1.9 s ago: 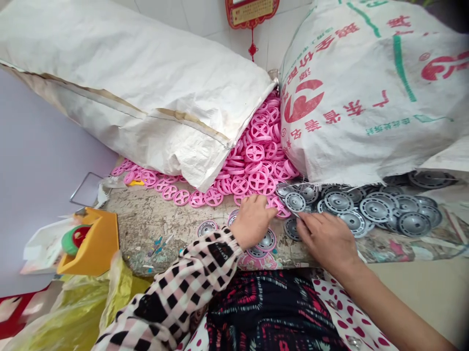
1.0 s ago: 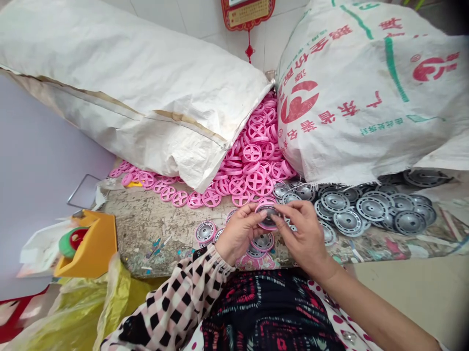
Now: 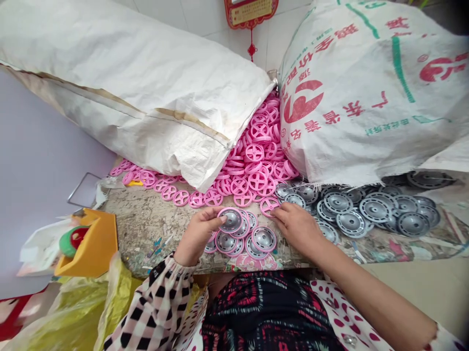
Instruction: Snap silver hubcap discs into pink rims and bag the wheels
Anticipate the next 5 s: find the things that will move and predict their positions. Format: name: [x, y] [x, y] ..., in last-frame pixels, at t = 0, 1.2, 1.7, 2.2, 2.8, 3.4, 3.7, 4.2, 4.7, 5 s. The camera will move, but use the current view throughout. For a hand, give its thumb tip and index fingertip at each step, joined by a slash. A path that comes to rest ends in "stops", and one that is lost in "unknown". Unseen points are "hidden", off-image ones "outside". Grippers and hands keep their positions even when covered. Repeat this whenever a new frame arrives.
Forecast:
pink wheel rim: [230, 220] [209, 223] [209, 223] [209, 223] [209, 223] hidden hidden hidden hidden hidden
silver hubcap disc: [230, 220] [209, 222] [209, 222] [209, 222] [209, 222] hidden hidden hidden hidden hidden
pink wheel rim: [270, 206] [258, 223] [253, 219] [261, 221] [257, 229] [218, 226] [215, 226] [212, 231] stops
silver hubcap disc: [295, 202] [295, 202] [293, 201] [262, 224] [258, 232] [218, 226] [215, 226] [212, 231] stops
pink wheel rim: [196, 200] [196, 200] [196, 200] [196, 200] [196, 200] [196, 200] [196, 200] [196, 200] [197, 197] [218, 205]
silver hubcap disc: [294, 228] [294, 228] [294, 228] hidden hidden [292, 228] [284, 221] [278, 229] [279, 230] [272, 225]
left hand: [230, 218]/[229, 211] [244, 222]/[243, 210] [246, 219]/[246, 216] [262, 221]/[259, 216] [261, 226]/[254, 222] [224, 222]/[218, 212] [219, 219]/[215, 213] [210, 218]/[212, 216] [210, 198]/[205, 200] [217, 205]/[207, 207]
right hand: [273, 217]/[271, 217] [268, 221]/[267, 224] [297, 210]/[294, 202] [267, 221]/[265, 213] [260, 230]/[258, 224] [294, 236]/[292, 230] [289, 224]/[284, 219] [281, 224]/[277, 219] [281, 227]/[276, 223] [274, 220]/[274, 213]

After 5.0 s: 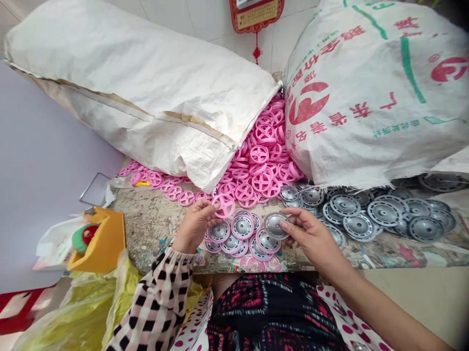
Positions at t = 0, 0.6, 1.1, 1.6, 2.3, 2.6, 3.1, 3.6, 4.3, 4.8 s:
pink wheel rim: [224, 206] [255, 227] [224, 218] [213, 228] [213, 228] [212, 228] [205, 221] [206, 219] [143, 230] hidden
silver hubcap disc: [277, 226] [257, 231] [227, 217] [216, 228] [218, 228] [217, 228] [210, 220] [209, 217] [145, 227] hidden
pink and silver wheel: [267, 241] [267, 241] [267, 241] [267, 241] [267, 241] [267, 241] [266, 238] [265, 239] [265, 235] [266, 231]
left hand: [222, 205]/[213, 207] [256, 227]/[249, 220] [227, 216]/[221, 211] [214, 222]/[214, 212] [226, 235]/[221, 214] [226, 240]/[224, 217] [218, 229]/[215, 210] [217, 228]/[213, 209] [160, 230]/[153, 218] [106, 302]/[93, 306]
right hand: [279, 221]/[279, 214] [261, 228]/[256, 217] [260, 221]/[254, 213] [240, 243]/[233, 222] [240, 231]/[233, 215] [245, 233]/[234, 217] [264, 247]/[252, 225] [265, 250]/[255, 227] [262, 248]/[257, 225] [261, 243]/[259, 223]

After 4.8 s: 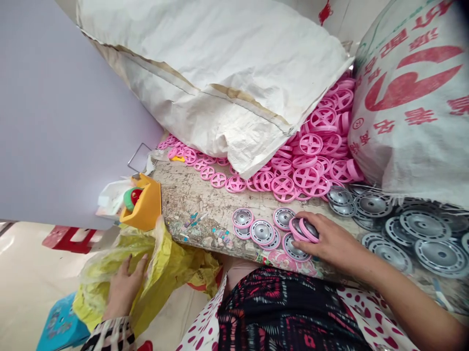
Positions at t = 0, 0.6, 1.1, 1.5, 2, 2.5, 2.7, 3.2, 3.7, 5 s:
pink and silver wheel: [303, 229] [299, 247] [301, 243] [275, 229] [275, 234] [285, 228] [294, 213] [288, 212] [289, 212] [282, 218]
pink and silver wheel: [284, 217] [284, 217] [284, 217] [284, 217] [284, 217] [284, 217] [284, 217] [282, 214] [285, 217] [267, 216]
pink and silver wheel: [262, 232] [262, 232] [262, 232] [262, 232] [262, 232] [257, 232] [263, 236] [273, 241] [261, 228] [256, 222]
pink and silver wheel: [243, 218] [244, 219] [238, 224] [242, 228] [240, 228] [243, 234] [252, 237] [269, 241] [248, 227] [245, 225]
left hand: [145, 253]/[135, 253] [250, 223]/[251, 208] [247, 229]/[244, 209] [249, 239]/[242, 213] [251, 233]/[239, 224] [255, 229]/[248, 224] [265, 234]/[254, 227] [278, 246]/[269, 232] [260, 220]/[253, 219] [247, 214]/[248, 211]
right hand: [296, 240]/[294, 218] [293, 254]/[287, 229] [296, 253]/[288, 225] [271, 241]/[264, 214] [276, 246]/[266, 219] [279, 238]/[276, 212] [286, 223]/[288, 198] [282, 221]/[276, 199] [282, 210]/[276, 199] [268, 211]/[277, 204]

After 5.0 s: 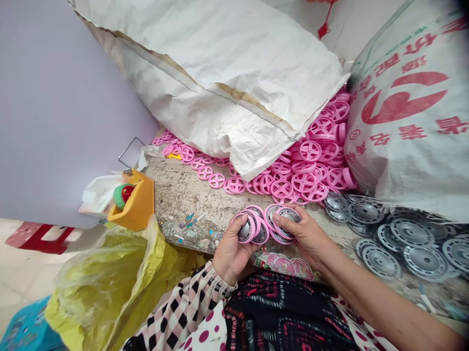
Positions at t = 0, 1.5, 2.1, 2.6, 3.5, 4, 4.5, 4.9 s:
pink wheel rim: hidden hidden hidden hidden [308, 221] [308, 221] [310, 222] [327, 218]
silver hubcap disc: hidden hidden hidden hidden [364, 249] [355, 235] [350, 221] [334, 223]
left hand: [248, 216]/[249, 214] [214, 198]/[214, 190] [238, 185]/[227, 174] [274, 215]/[266, 196] [283, 235]/[290, 231] [304, 228]/[302, 218] [308, 229]/[307, 231] [322, 218]/[310, 211]
right hand: [272, 214]/[278, 207] [233, 276]/[230, 272] [278, 238]/[270, 229] [281, 217]/[272, 200] [362, 268]/[358, 250] [359, 230]/[349, 232] [356, 218]/[352, 221] [336, 223]/[335, 224]

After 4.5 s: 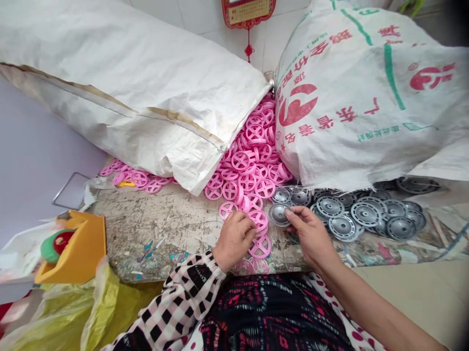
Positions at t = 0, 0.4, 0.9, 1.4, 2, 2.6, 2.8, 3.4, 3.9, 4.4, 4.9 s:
pink wheel rim: [257, 222] [260, 218] [260, 232] [239, 257] [240, 266] [242, 267] [242, 267] [242, 267] [242, 267] hidden hidden
silver hubcap disc: [280, 214] [260, 222] [260, 236] [239, 257] [240, 266] [242, 267] [242, 267] [242, 267] [242, 267] hidden hidden
pink wheel rim: hidden hidden hidden [256, 227] [256, 227] [255, 229] [257, 230] [254, 237] [239, 244] [242, 264] [241, 267]
silver hubcap disc: hidden hidden [299, 232] [296, 233] [288, 233] [254, 228] [258, 230] [253, 242] [239, 245] [242, 264] [241, 267]
pink wheel rim: [259, 246] [259, 246] [259, 246] [259, 246] [259, 246] [259, 246] [259, 246] [259, 246] [259, 246] [266, 234] [249, 239]
left hand: [257, 229]/[257, 231] [255, 219]/[250, 214] [262, 231]/[254, 228] [244, 252]/[241, 245] [237, 262]/[242, 255] [249, 238]/[246, 234] [248, 239]/[249, 228] [261, 245]/[258, 235] [241, 244]/[244, 236] [242, 259]/[246, 246] [253, 239]/[246, 236]
right hand: [286, 210]/[288, 212] [268, 220]/[269, 220] [264, 231]/[259, 223] [293, 228]/[290, 223] [296, 225]/[289, 220] [258, 221]/[259, 220] [257, 222]/[261, 215] [257, 237]/[253, 229] [258, 236]/[256, 227] [266, 241]/[261, 229] [280, 205]/[277, 202]

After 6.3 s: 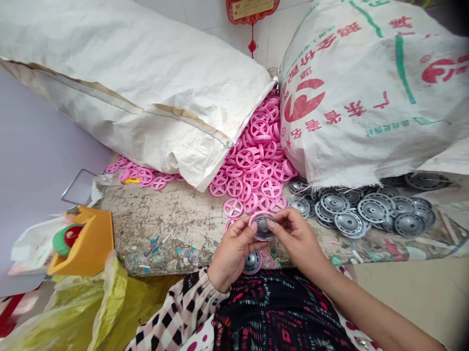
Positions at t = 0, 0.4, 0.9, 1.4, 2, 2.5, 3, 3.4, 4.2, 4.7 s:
pink wheel rim: [262, 225] [261, 234] [281, 252] stops
silver hubcap disc: [264, 227] [262, 239] [281, 252] stops
pink wheel rim: [234, 228] [234, 228] [236, 229] [237, 229] [238, 218] [257, 228] [255, 227] [255, 232] [256, 231] hidden
silver hubcap disc: hidden [287, 220] [287, 220] [286, 220] [285, 225] [257, 231] [255, 229] [255, 232] [256, 231] hidden
pink wheel rim: [233, 209] [233, 209] [233, 209] [233, 209] [233, 209] [233, 209] [233, 209] [233, 209] [248, 209] [269, 224]
silver hubcap disc: [300, 208] [300, 208] [300, 208] [300, 208] [300, 208] [300, 208] [300, 208] [297, 208] [286, 216] [268, 228]
left hand: [259, 225]/[258, 221] [263, 231]/[260, 231] [229, 224]/[232, 218] [240, 236]/[236, 215] [234, 225]/[233, 227] [259, 229]/[253, 224] [256, 226]/[250, 223] [254, 228]/[252, 219] [241, 213]/[237, 214] [268, 226]/[264, 220]
right hand: [271, 222]/[275, 224] [266, 233]/[259, 227] [287, 239]/[282, 236] [284, 225]/[287, 207] [288, 219]/[289, 219] [264, 227]/[269, 225] [266, 225]/[261, 218] [297, 211]/[297, 204] [289, 212]/[291, 207] [273, 227]/[273, 215]

